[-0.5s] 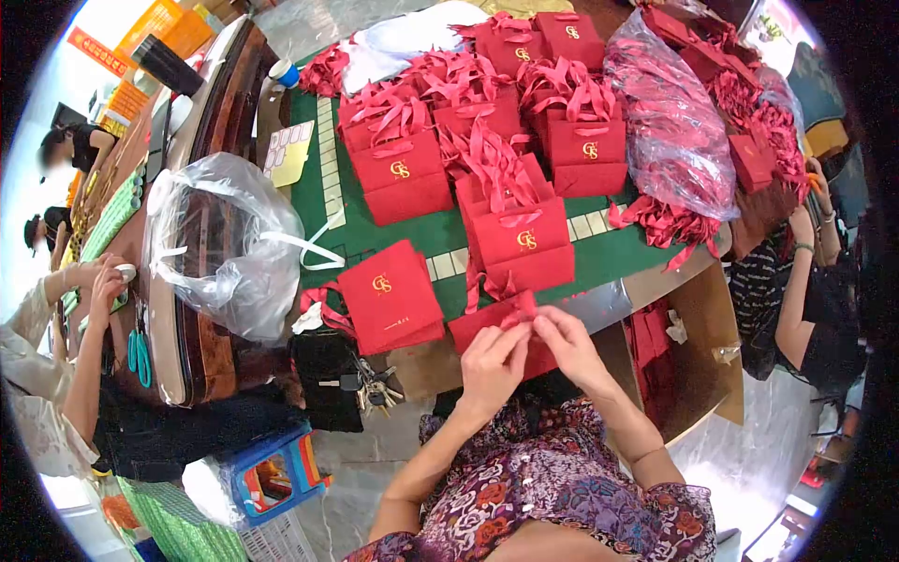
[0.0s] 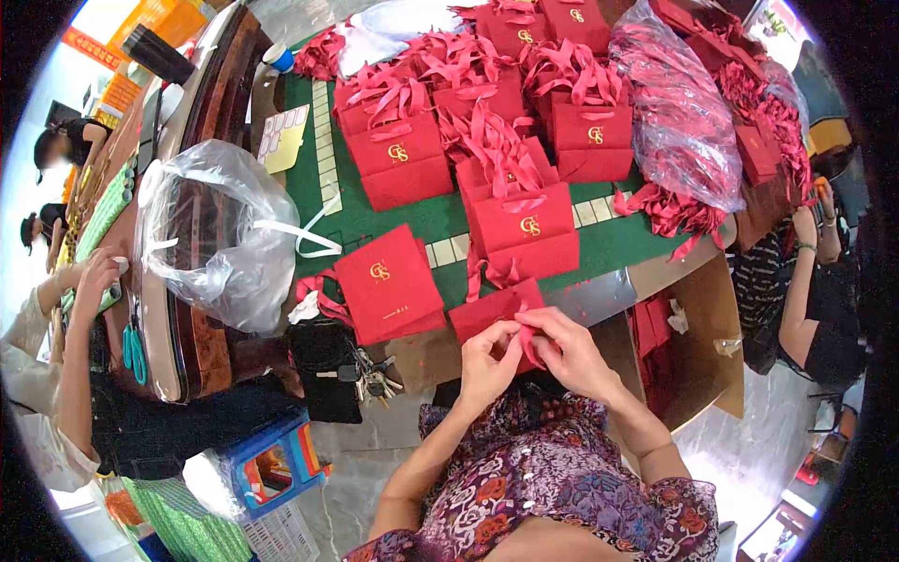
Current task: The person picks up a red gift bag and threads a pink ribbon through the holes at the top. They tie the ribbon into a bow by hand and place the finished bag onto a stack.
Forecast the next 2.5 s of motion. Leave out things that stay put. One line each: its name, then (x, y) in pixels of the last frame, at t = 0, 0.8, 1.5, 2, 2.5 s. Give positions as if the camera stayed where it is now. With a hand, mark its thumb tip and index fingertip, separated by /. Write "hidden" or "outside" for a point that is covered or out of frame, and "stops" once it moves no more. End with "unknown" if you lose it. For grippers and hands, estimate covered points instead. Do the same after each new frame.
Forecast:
red gift bag: (501, 327) (498, 334) (518, 335) (523, 334) (529, 345)
pink ribbon: (528, 339) (498, 321) (507, 329) (507, 329) (520, 354)
left hand: (514, 334)/(518, 326) (469, 325)/(459, 297) (486, 324)/(486, 317) (497, 328)/(488, 320) (510, 345)/(512, 340)
right hand: (537, 337)/(522, 316) (503, 326)/(507, 316) (497, 329)/(508, 326) (507, 337)/(509, 321) (519, 333)/(522, 327)

